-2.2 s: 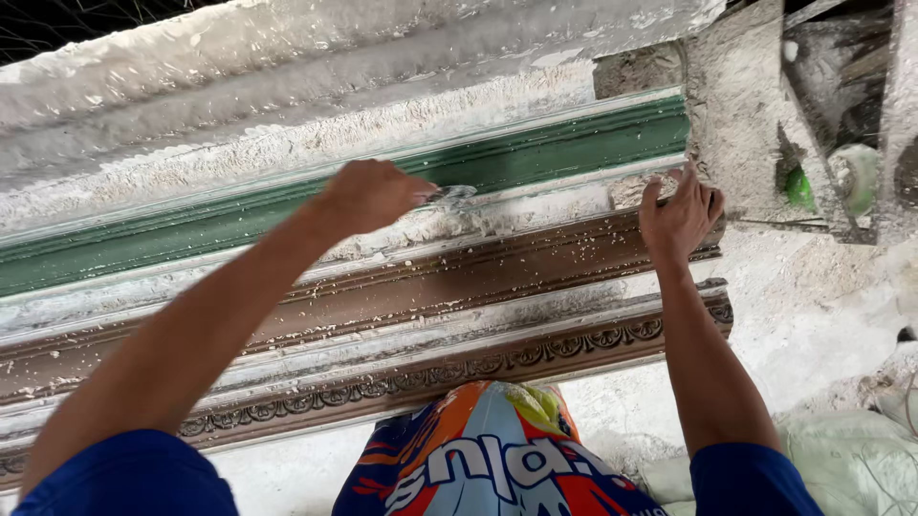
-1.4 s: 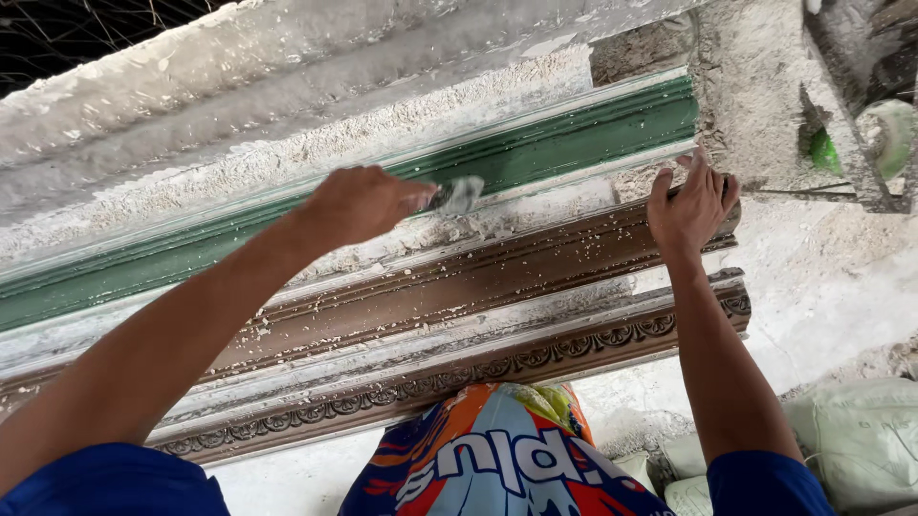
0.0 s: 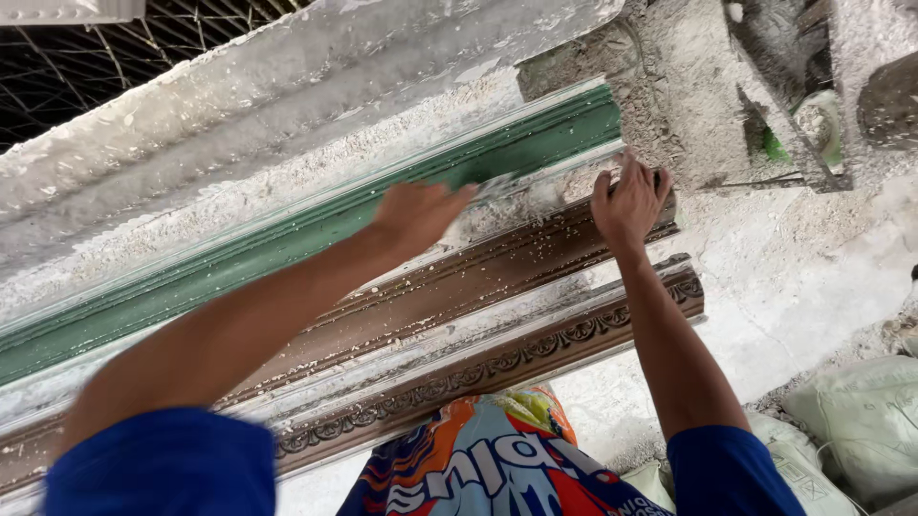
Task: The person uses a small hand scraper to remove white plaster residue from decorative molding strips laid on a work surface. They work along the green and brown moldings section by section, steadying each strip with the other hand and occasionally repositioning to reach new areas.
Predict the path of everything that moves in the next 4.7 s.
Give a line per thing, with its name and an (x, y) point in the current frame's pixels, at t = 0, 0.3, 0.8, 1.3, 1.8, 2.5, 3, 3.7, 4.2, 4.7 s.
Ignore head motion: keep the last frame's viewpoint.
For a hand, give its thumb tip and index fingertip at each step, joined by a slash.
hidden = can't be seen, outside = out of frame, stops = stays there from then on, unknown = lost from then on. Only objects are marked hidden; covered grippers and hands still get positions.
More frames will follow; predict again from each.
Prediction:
small metal hand scraper: (476, 193) (536, 169) (588, 145) (619, 126) (389, 231) (475, 194) (587, 154) (307, 378) (211, 504) outside
left hand: (449, 211)/(467, 190) (515, 177)/(483, 217) (577, 140)/(548, 173) (607, 134)/(607, 131) (352, 251)/(384, 223) (429, 223)/(460, 192) (581, 163)/(585, 153) (331, 390)/(306, 386) outside/(240, 502) outside
right hand: (607, 163)/(629, 136) (603, 163)/(623, 138) (608, 157)/(623, 132) (610, 155)/(633, 118) (608, 161)/(621, 138) (611, 150)/(626, 121) (607, 152)/(631, 119) (579, 156)/(598, 124) (204, 446)/(213, 427) outside

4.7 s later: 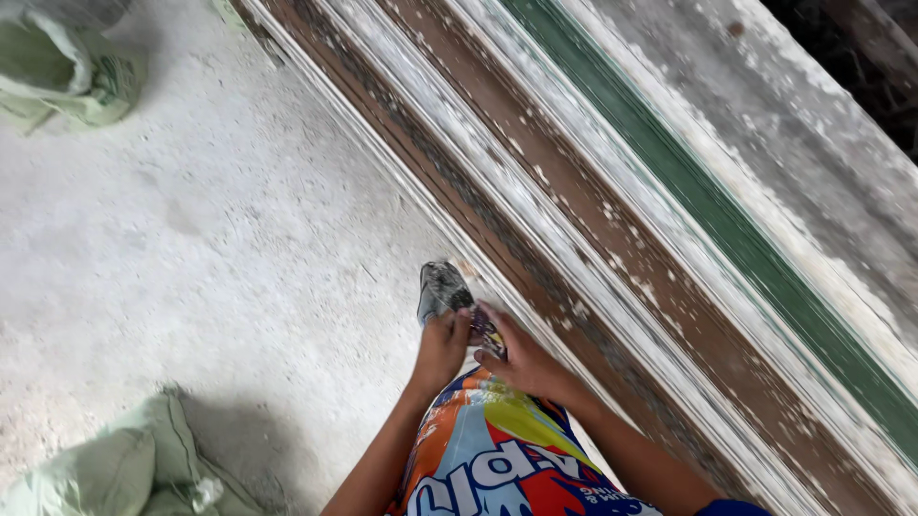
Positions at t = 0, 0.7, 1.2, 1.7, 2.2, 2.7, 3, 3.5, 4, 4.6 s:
small metal hand scraper: (462, 307) outside outside outside outside outside outside (480, 25) (520, 76) (524, 59)
left hand: (466, 310)/(473, 328) outside outside outside outside outside outside (470, 7)/(467, 26) (505, 65)/(502, 72) (514, 40)/(515, 56)
right hand: (477, 351)/(481, 297) (424, 11)/outside outside outside outside (530, 137)/(549, 146) (526, 125)/(553, 139) (529, 142)/(556, 153) (525, 134)/(557, 148) (505, 120)/(543, 133)

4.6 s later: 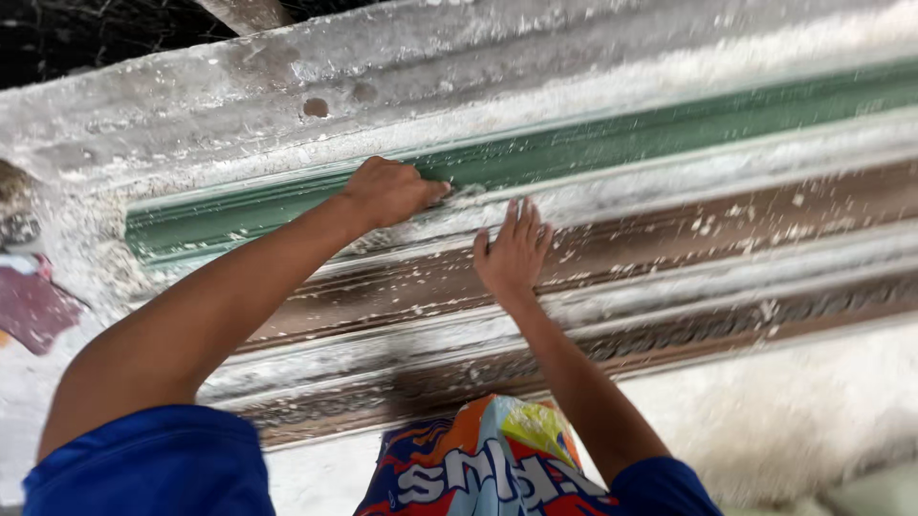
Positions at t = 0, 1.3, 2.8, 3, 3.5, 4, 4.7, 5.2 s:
small metal hand scraper: (453, 192) (413, 208) (630, 166) (596, 172) (739, 139) (738, 140) (899, 109) (866, 116)
left hand: (432, 195)/(440, 195) (405, 222)/(421, 204) (593, 173)/(614, 162) (553, 183)/(584, 169) (696, 147)/(718, 134) (700, 154)/(728, 133) (863, 113)/(878, 105) (843, 133)/(854, 112)
right hand: (487, 232)/(521, 200) (671, 206)/(688, 175) (664, 206)/(684, 178) (662, 206)/(683, 178) (643, 214)/(658, 197) (909, 148)/outside (917, 140)/outside (890, 149)/(908, 130)

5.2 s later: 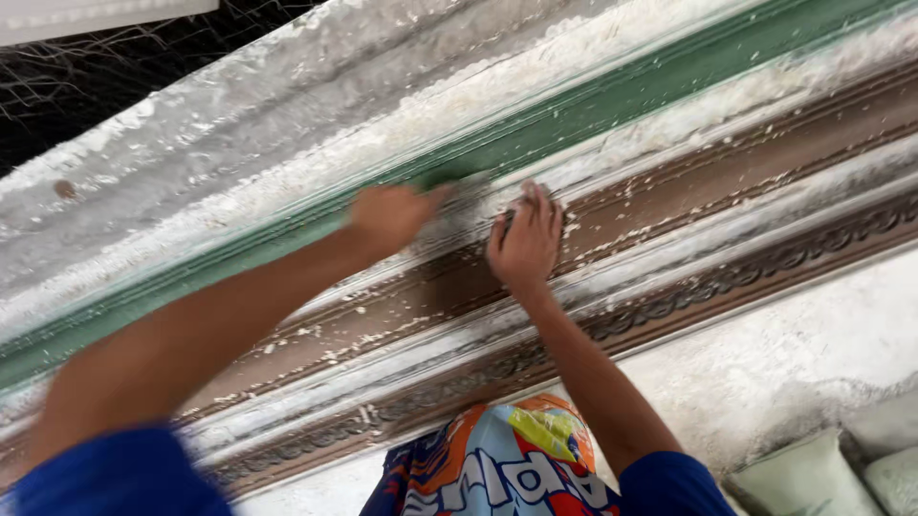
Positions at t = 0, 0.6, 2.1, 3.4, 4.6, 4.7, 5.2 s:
small metal hand scraper: (453, 192) (550, 144) (359, 392) outside outside outside outside
left hand: (425, 217)/(448, 187) (516, 168)/(530, 144) (385, 406)/(369, 402) outside/(68, 501) outside outside outside
right hand: (502, 212)/(520, 187) (665, 129)/(687, 88) (436, 312)/(438, 312) (62, 443)/(88, 449) outside outside outside

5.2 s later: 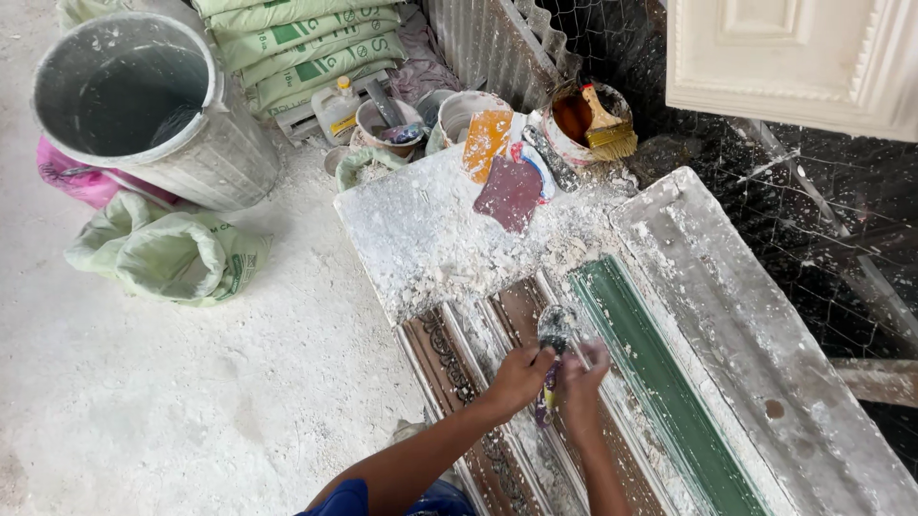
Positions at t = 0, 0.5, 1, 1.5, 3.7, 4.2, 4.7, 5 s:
small metal hand scraper: (551, 358) (572, 378) (630, 410) (654, 409) (638, 316) (694, 421) (635, 339) (649, 367)
long green molding strip: (699, 451) (699, 451) (699, 451) outside outside stops
left hand: (552, 345)/(558, 362) (546, 314)/(533, 331) (605, 261)/(592, 242) (592, 273)/(575, 287) (627, 324)/(624, 311) (686, 417)/(681, 412) (618, 316)/(632, 339) (634, 346)/(636, 347)
right hand: (573, 355)/(592, 344) (558, 385)/(575, 357) (617, 416)/(636, 399) (644, 428)/(658, 409) (656, 420)/(685, 403) outside outside outside

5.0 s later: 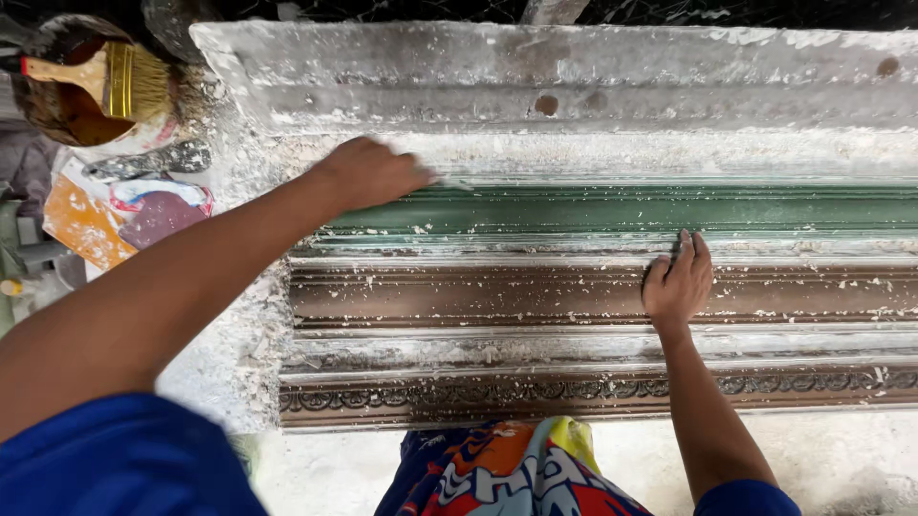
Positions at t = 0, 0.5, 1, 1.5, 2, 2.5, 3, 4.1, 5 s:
small metal hand scraper: (439, 179) (520, 185) (591, 183) (447, 167) (628, 166) (571, 168) (638, 178) (624, 165) (880, 183)
left hand: (408, 185)/(414, 178) (489, 191)/(504, 182) (568, 189)/(565, 183) (435, 177)/(439, 158) (598, 175)/(608, 164) (542, 177)/(566, 161) (607, 188)/(625, 173) (621, 170)/(608, 168) (854, 183)/(840, 179)
right hand: (664, 251)/(686, 222) (667, 250)/(690, 223) (666, 249)/(689, 226) (657, 247)/(683, 226) (729, 244)/(753, 215) (791, 244)/(800, 225) (789, 251)/(798, 231) (797, 251)/(807, 230) (748, 262)/(766, 239)

